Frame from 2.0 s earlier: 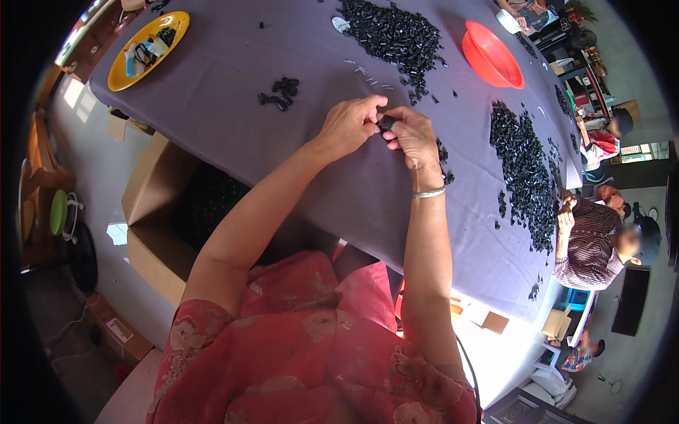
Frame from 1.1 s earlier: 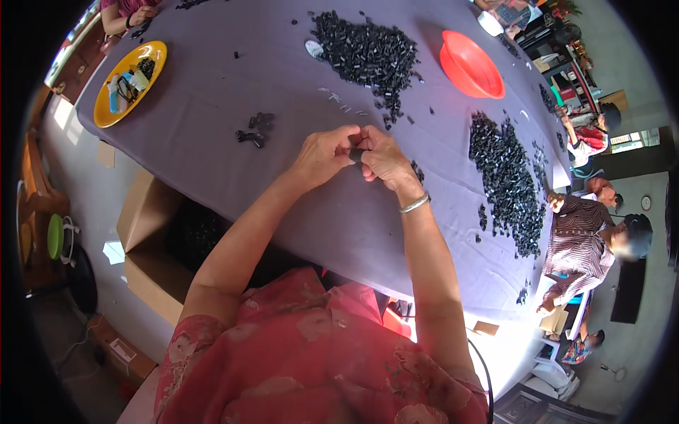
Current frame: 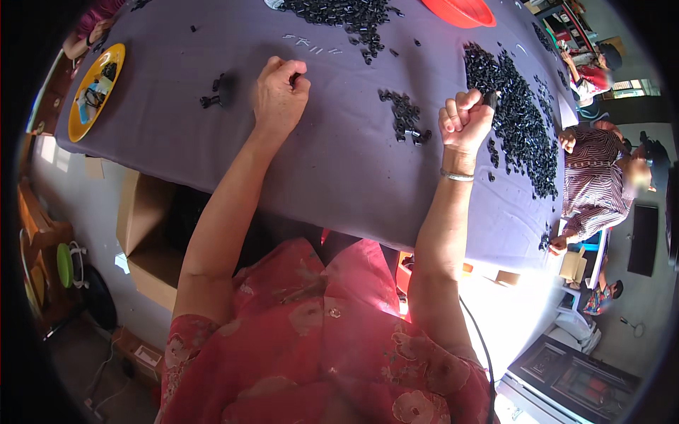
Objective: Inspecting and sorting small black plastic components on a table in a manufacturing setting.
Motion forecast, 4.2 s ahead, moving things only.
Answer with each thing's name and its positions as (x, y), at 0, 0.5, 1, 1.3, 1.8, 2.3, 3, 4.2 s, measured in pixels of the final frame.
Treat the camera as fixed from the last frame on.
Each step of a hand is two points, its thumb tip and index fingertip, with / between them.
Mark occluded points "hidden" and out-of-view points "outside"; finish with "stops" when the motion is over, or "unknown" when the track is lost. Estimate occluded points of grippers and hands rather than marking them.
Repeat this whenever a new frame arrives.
left hand: (300, 79)/(304, 71) (298, 78)/(302, 67) (295, 81)/(299, 66) (282, 76)/(285, 63) (242, 86)/(243, 70) (317, 84)/(324, 73) (321, 82)/(323, 73) (330, 88)/(331, 74)
right hand: (488, 92)/(470, 104) (466, 82)/(446, 89) (447, 80)/(434, 88) (385, 75)/(378, 67) (347, 55)/(343, 47) (392, 96)/(380, 81) (412, 104)/(400, 92) (347, 78)/(343, 68)

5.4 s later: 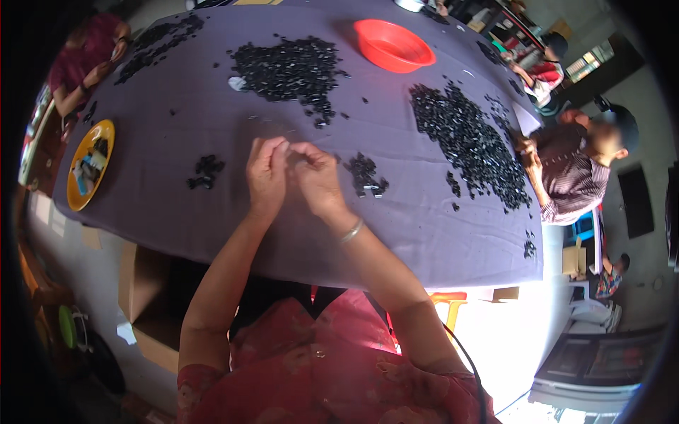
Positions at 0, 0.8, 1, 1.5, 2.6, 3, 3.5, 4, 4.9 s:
small black plastic component: (287, 152) (305, 153) (305, 152) (295, 148) (283, 139) (293, 145) (304, 149) (310, 155) (305, 156)
thin metal pin: (318, 164) (318, 164) (318, 164) (318, 164) (318, 164) (316, 157) (313, 149) (313, 154) (309, 155)
left hand: (284, 145)/(284, 143) (301, 155)/(306, 146) (303, 155)/(308, 145) (293, 151)/(296, 145) (283, 142)/(284, 136) (293, 150)/(296, 143) (303, 156)/(306, 145) (309, 160)/(307, 137) (299, 156)/(298, 152)
right hand: (294, 161)/(286, 151) (315, 155)/(308, 152) (312, 151)/(309, 152) (325, 156)/(333, 123) (346, 161)/(329, 150) (328, 168)/(320, 159) (323, 147)/(317, 146) (325, 152)/(321, 136) (329, 165)/(309, 152)

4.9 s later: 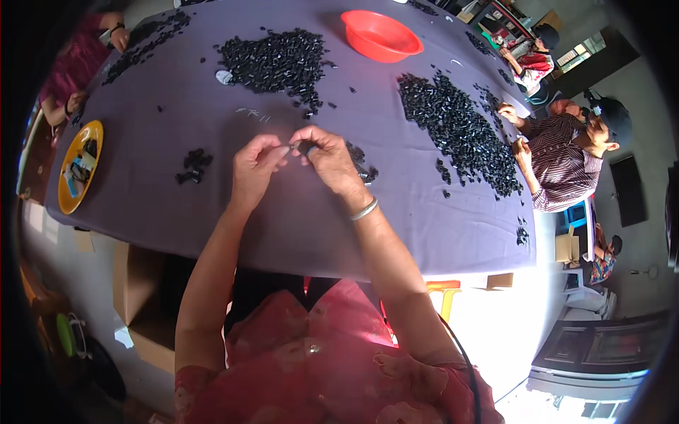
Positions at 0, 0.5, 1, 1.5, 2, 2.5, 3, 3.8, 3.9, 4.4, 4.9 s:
left hand: (281, 148)/(281, 144) (272, 145)/(280, 139) (285, 152)/(287, 147) (289, 156)/(292, 148) (292, 159)/(294, 153) (289, 157)/(291, 151) (290, 153)/(292, 149) (290, 151)/(293, 146) (290, 150)/(292, 145) stops
right hand: (312, 156)/(292, 144) (308, 147)/(296, 139) (315, 148)/(302, 135) (312, 151)/(300, 139) (307, 153)/(298, 144) (306, 156)/(297, 142) (307, 154)/(294, 143) (299, 142)/(296, 142) (298, 142)/(296, 143) (335, 123)/(330, 117) (364, 157)/(349, 146)

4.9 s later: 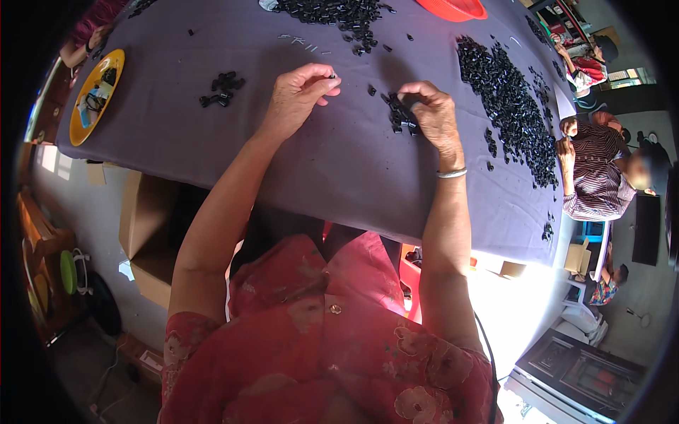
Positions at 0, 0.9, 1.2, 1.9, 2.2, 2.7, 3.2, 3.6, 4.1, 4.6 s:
small black plastic component: (334, 76) (339, 80) (339, 81) (341, 82) (342, 82) (341, 83) (340, 87) (337, 98) stops
left hand: (333, 79)/(337, 76) (342, 86)/(342, 81) (344, 85)/(344, 82) (342, 89)/(342, 81) (344, 88)/(344, 82) (344, 90)/(342, 80) (342, 96)/(340, 76) (335, 106)/(338, 80) stops
right hand: (414, 108)/(400, 93) (407, 111)/(403, 102) (398, 92)/(391, 81) (364, 79)/(352, 67) (365, 79)/(353, 66) (362, 86)/(348, 73) (364, 93)/(346, 79) (346, 99)/(341, 92) (341, 101)/(339, 97) (342, 101)/(342, 100)

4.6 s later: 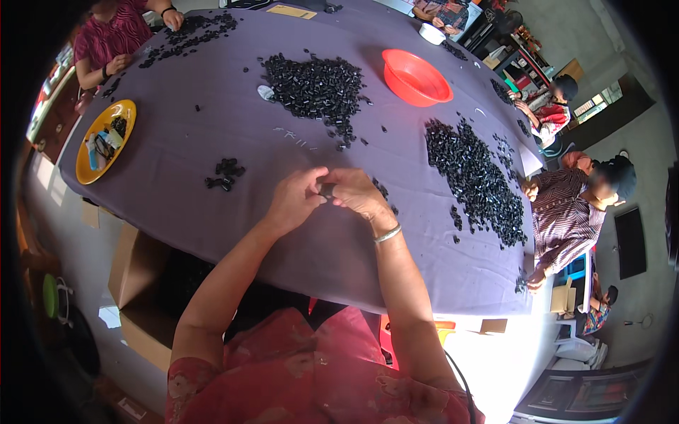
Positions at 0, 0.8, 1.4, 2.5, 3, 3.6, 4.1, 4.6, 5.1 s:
small black plastic component: (321, 190) (320, 191) (319, 186) (295, 180) (277, 181) (254, 182) stops
small black plastic component: hidden hidden hidden hidden hidden hidden hidden (350, 189) (300, 145)
left hand: (320, 198)/(324, 170) (320, 203)/(322, 173) (311, 186)/(315, 171) (301, 174)/(302, 166) (282, 183)/(285, 170) (329, 180)/(337, 170) (329, 188)/(337, 176) (345, 193)/(348, 185) (303, 146)/(298, 142)
right hand: (325, 192)/(324, 191) (330, 199)/(326, 196) (324, 196)/(321, 195) (303, 228)/(305, 226) (334, 192)/(330, 189) (361, 195)/(350, 182) (351, 200)/(348, 184) (357, 192)/(355, 174) (341, 148)/(333, 143)

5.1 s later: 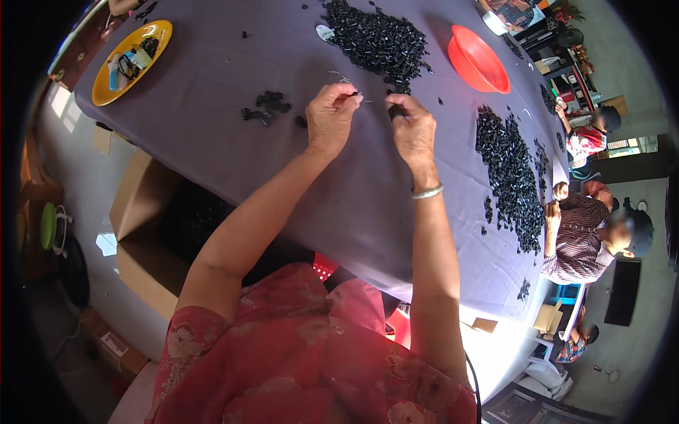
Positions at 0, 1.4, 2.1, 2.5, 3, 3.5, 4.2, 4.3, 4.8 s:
small black plastic component: (355, 94) (385, 122) (384, 128) (384, 129) (383, 130) (380, 120) (381, 124) stops
thin metal pin: (369, 102) (391, 121) (391, 127) (390, 128) (388, 131) hidden hidden hidden hidden
left hand: (358, 96)/(354, 90) (381, 126)/(386, 120) (381, 130)/(386, 123) (382, 133)/(385, 128) (382, 134)/(385, 127) (382, 126)/(385, 120) (381, 129)/(384, 123) stops
right hand: (397, 108)/(390, 100) (402, 128)/(396, 118) (397, 128)/(399, 116) (399, 132)/(398, 118) (400, 138)/(394, 117) (455, 139)/(451, 134) (431, 166)/(427, 155) (428, 166)/(424, 154) (424, 169)/(421, 156)

